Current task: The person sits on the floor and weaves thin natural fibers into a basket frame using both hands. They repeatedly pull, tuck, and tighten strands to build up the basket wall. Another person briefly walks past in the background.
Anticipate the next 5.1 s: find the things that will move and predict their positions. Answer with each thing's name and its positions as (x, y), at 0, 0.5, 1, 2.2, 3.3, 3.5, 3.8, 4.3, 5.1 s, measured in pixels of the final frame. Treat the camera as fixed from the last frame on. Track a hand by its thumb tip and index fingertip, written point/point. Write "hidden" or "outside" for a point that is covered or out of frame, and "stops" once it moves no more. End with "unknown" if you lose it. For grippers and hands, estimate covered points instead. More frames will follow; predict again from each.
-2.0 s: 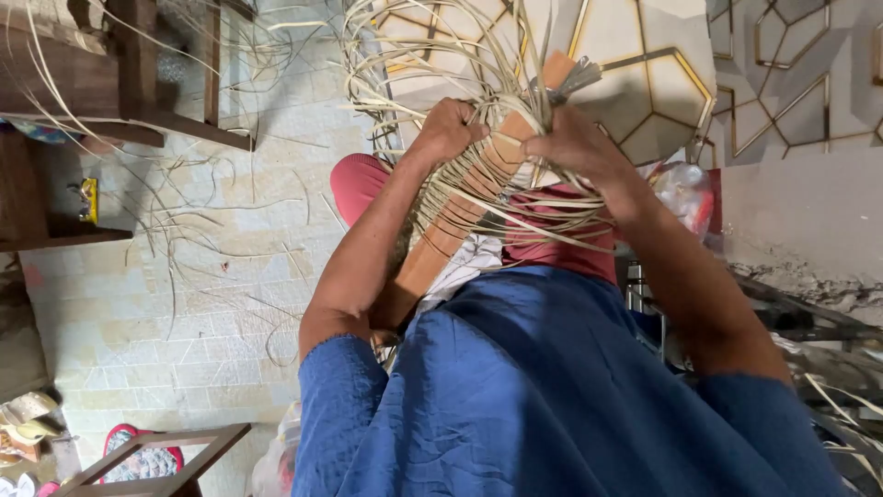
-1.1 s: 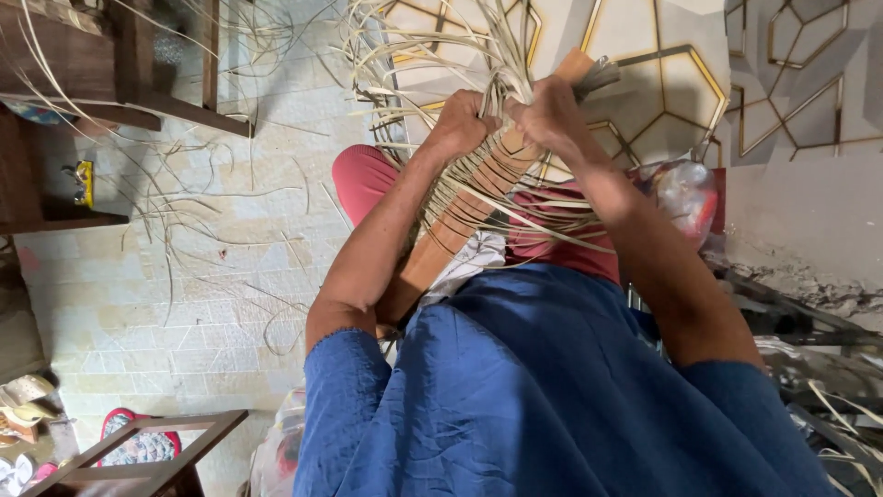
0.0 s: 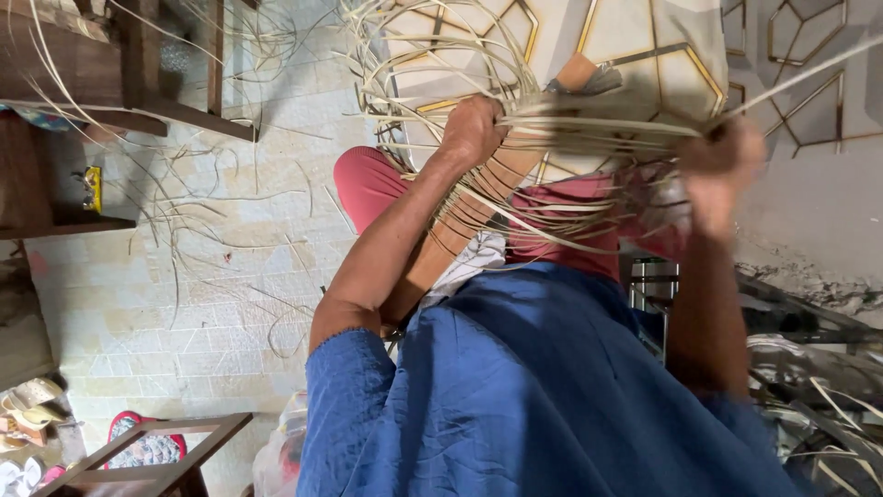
left hand: (509, 126)/(502, 131) (510, 129)/(507, 130) outside (504, 130)/(477, 140) (238, 67)/(114, 83) (394, 97)/(393, 61) (496, 117)/(472, 139) (480, 136)/(481, 133) (471, 129)/(482, 133)
right hand: (718, 132)/(708, 130) (534, 184)/(564, 137) (542, 197)/(552, 202) (507, 122)/(507, 114) (517, 123)/(512, 112) (537, 95)/(519, 87) (547, 99)/(544, 95) (527, 92)/(516, 86) (479, 105)/(475, 100)

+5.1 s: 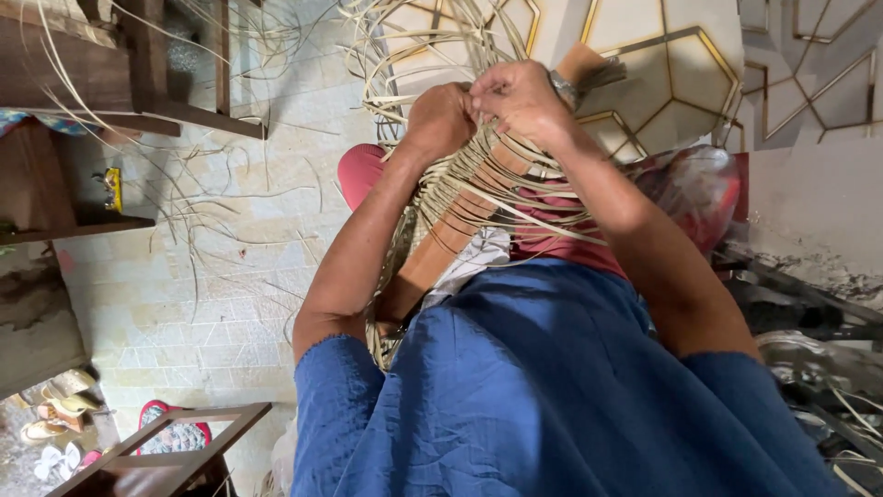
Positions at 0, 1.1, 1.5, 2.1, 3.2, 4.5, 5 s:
left hand: (469, 126)/(479, 130) (480, 129)/(475, 135) (480, 134)/(473, 134) (478, 125)/(469, 135) (478, 131)/(477, 133) (489, 115)/(481, 129) (489, 120)/(468, 125)
right hand: (475, 102)/(470, 97) (486, 148)/(490, 156) (508, 85)/(480, 91) (488, 138)/(499, 141) (498, 75)/(483, 72) (498, 151)/(496, 157) (500, 78)/(485, 68)

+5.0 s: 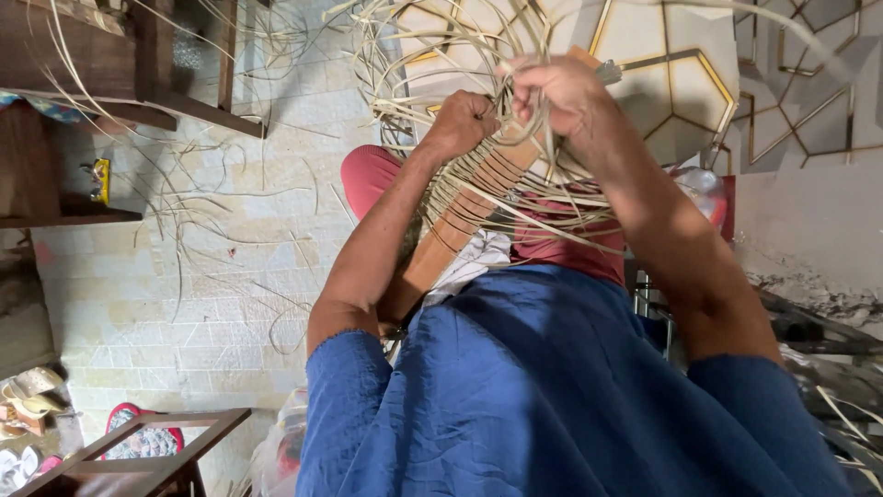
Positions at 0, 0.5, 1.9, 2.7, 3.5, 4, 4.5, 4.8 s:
left hand: (498, 125)/(478, 128) (499, 119)/(498, 131) (509, 121)/(497, 120) (511, 118)/(492, 122) (511, 125)/(509, 125) (517, 123)/(514, 118) (467, 13)/(466, 30) (472, 59)/(465, 103)
right hand: (513, 84)/(499, 74) (507, 116)/(513, 125) (522, 89)/(529, 86) (509, 96)/(525, 98) (699, 146)/(763, 114) (532, 191)/(556, 175) (538, 192)/(548, 200) (556, 124)/(566, 151)

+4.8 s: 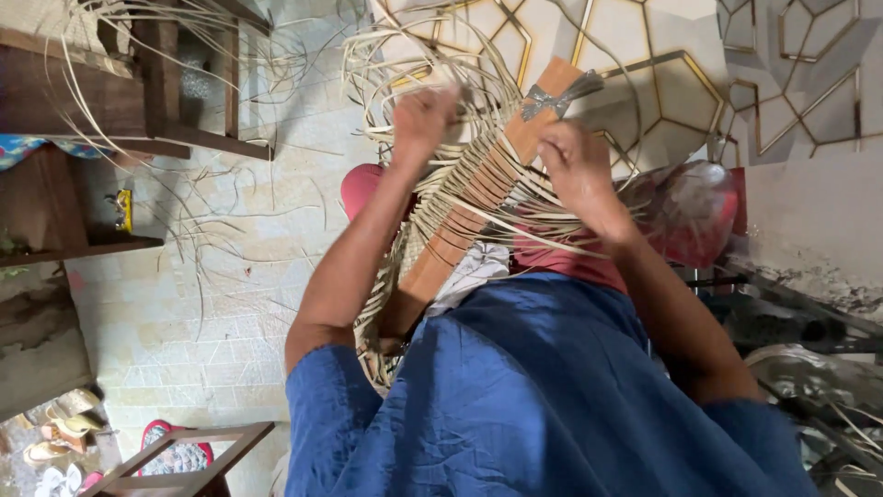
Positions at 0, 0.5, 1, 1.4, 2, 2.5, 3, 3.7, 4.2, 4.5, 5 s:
woven fiber basket piece with wooden slat: (461, 189) (468, 190) (472, 192) (467, 199) (440, 210) (460, 202) (477, 196) (468, 194) (462, 192) (467, 194) (459, 195)
left hand: (454, 83)/(451, 125) (489, 127)/(465, 127) (481, 115)/(458, 114) (513, 138)/(512, 127) (274, 185)/(272, 177) (352, 139)/(345, 121) (484, 131)/(473, 128) (457, 142)/(469, 146) (455, 143)/(466, 142) (463, 140)/(472, 138) (473, 136)/(474, 139)
right hand: (541, 140)/(552, 166) (514, 120)/(493, 114) (502, 127)/(503, 120) (500, 123)/(505, 121) (511, 126)/(506, 124) (514, 116)/(510, 98) (521, 115)/(514, 105) (466, 106)/(459, 102) (513, 68)/(498, 79) (468, 123)/(473, 123) (474, 165)/(475, 168)

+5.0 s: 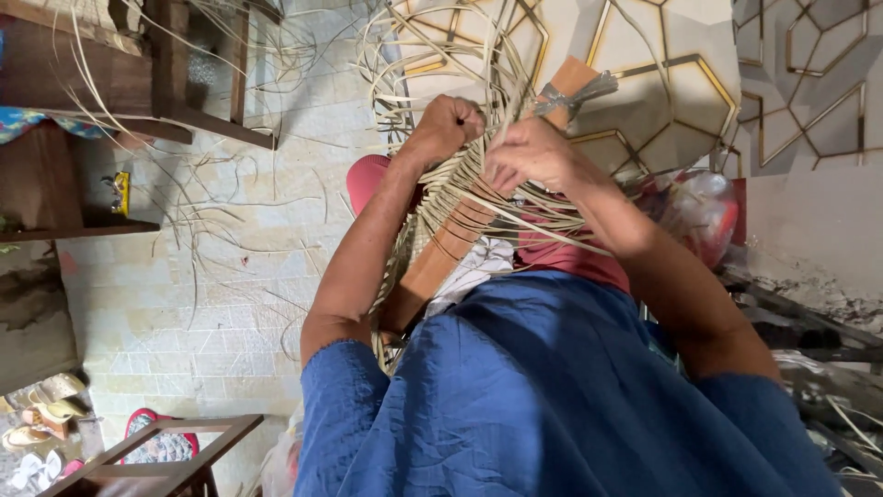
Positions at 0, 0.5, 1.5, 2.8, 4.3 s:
left hand: (483, 128)/(484, 132) (485, 129)/(485, 131) (486, 121)/(464, 131) (487, 124)/(477, 135) (499, 120)/(476, 129)
right hand: (484, 157)/(485, 160) (494, 126)/(500, 133) (499, 126)/(521, 129) (502, 123)/(504, 121) (520, 120)/(519, 120)

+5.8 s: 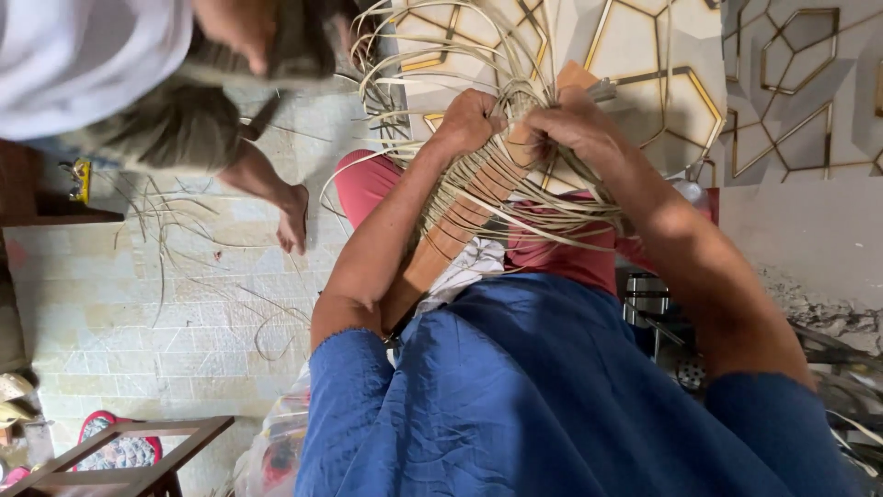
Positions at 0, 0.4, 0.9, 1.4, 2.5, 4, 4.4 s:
woven fiber basket piece with wooden slat: (472, 184) (476, 184) (477, 184) (475, 186) (479, 183) (453, 195) (456, 192)
left hand: (507, 122)/(483, 123) (503, 125)/(489, 124) (510, 127)/(501, 123) (519, 111)/(496, 124) (516, 122)/(509, 117) (332, 46)/(329, 52) (415, 178)/(418, 170)
right hand: (528, 129)/(524, 140) (520, 119)/(518, 120) (529, 99)/(535, 108) (520, 110)/(526, 113) (548, 172)/(568, 145) (535, 222)/(529, 204) (453, 403)/(437, 365)

